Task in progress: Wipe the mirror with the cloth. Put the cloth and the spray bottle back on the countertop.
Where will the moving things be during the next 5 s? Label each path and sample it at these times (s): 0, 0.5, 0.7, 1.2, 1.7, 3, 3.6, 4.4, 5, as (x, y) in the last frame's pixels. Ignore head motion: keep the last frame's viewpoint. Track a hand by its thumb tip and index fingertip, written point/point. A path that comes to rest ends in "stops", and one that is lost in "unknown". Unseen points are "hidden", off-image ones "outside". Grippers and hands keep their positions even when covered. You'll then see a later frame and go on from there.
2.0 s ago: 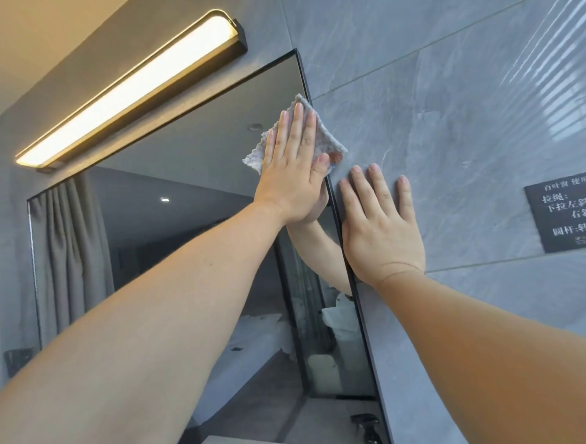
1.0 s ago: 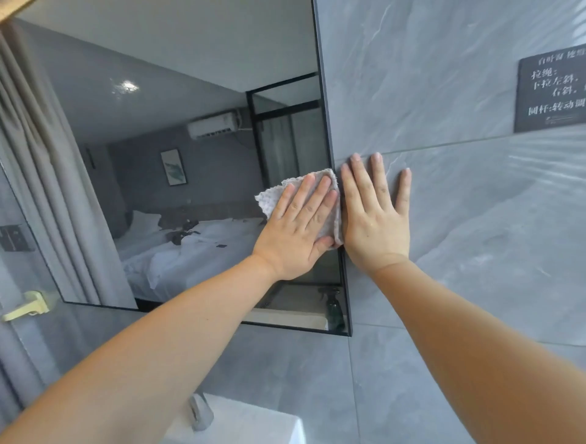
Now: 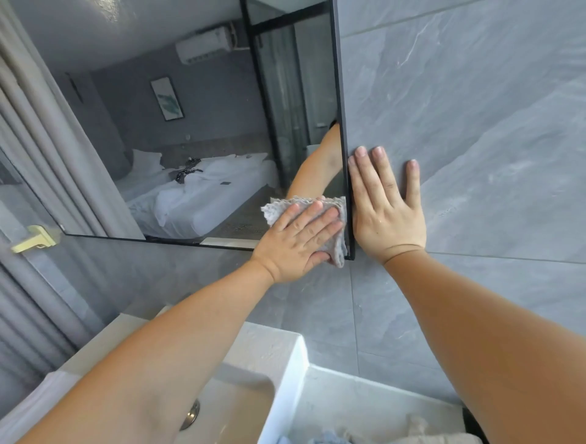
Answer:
small gray cloth: (309, 224) (182, 208) (245, 161) (190, 132) (262, 124) (313, 214) (338, 224) outside outside
left hand: (330, 250)/(335, 214) (171, 199)/(160, 212) (255, 170)/(220, 154) (196, 131)/(164, 127) (281, 144)/(255, 101) (331, 226)/(298, 200) (332, 247)/(336, 218) outside outside
right hand: (369, 193)/(362, 155) (373, 198)/(360, 156) (373, 197)/(361, 156) (372, 196)/(362, 156) (374, 197)/(362, 156) (359, 199)/(363, 158) (357, 195)/(363, 156) outside outside

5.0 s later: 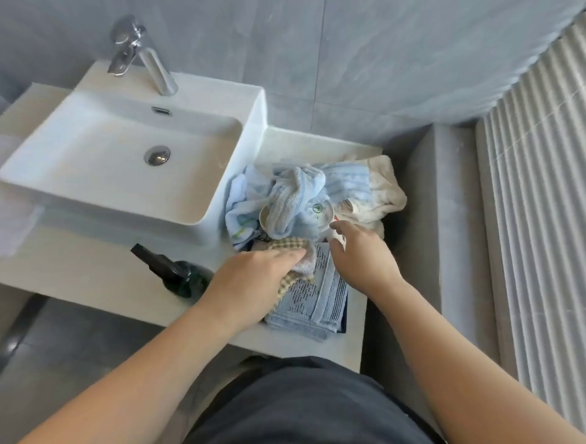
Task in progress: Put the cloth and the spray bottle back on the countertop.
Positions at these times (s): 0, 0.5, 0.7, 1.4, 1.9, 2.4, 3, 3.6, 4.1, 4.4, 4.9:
small gray cloth: (302, 261) (206, 327) (156, 315) outside outside outside outside outside outside outside outside
green spray bottle with black trigger: (181, 276) (181, 276) (152, 287) outside outside outside outside outside outside outside outside
left hand: (275, 268)/(307, 245) (167, 341)/(202, 301) (120, 342)/(152, 296) outside outside outside outside outside outside outside outside
right hand: (335, 238)/(332, 222) (217, 276)/(212, 239) (166, 296)/(177, 242) (46, 306)/(52, 293) outside outside outside outside outside outside outside

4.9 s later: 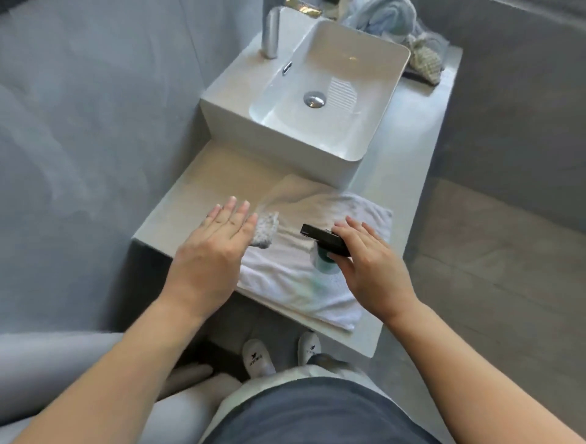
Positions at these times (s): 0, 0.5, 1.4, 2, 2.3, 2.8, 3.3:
small gray cloth: (264, 230) (299, 208) (306, 210) (291, 242) (275, 248) (276, 246) (293, 229)
green spray bottle with black trigger: (326, 251) (357, 243) (359, 239) stops
left hand: (220, 244)/(243, 213) (259, 229)/(285, 190) (303, 211)/(305, 206) (275, 234)/(294, 223) (284, 226)/(290, 233) (264, 227)/(275, 230) (248, 242)/(277, 236)
right hand: (334, 248)/(338, 231) (364, 244)/(369, 225) (333, 229)/(343, 199) (318, 238)/(319, 242) (309, 247)/(303, 231) (318, 254)/(301, 257) (316, 284)/(309, 259)

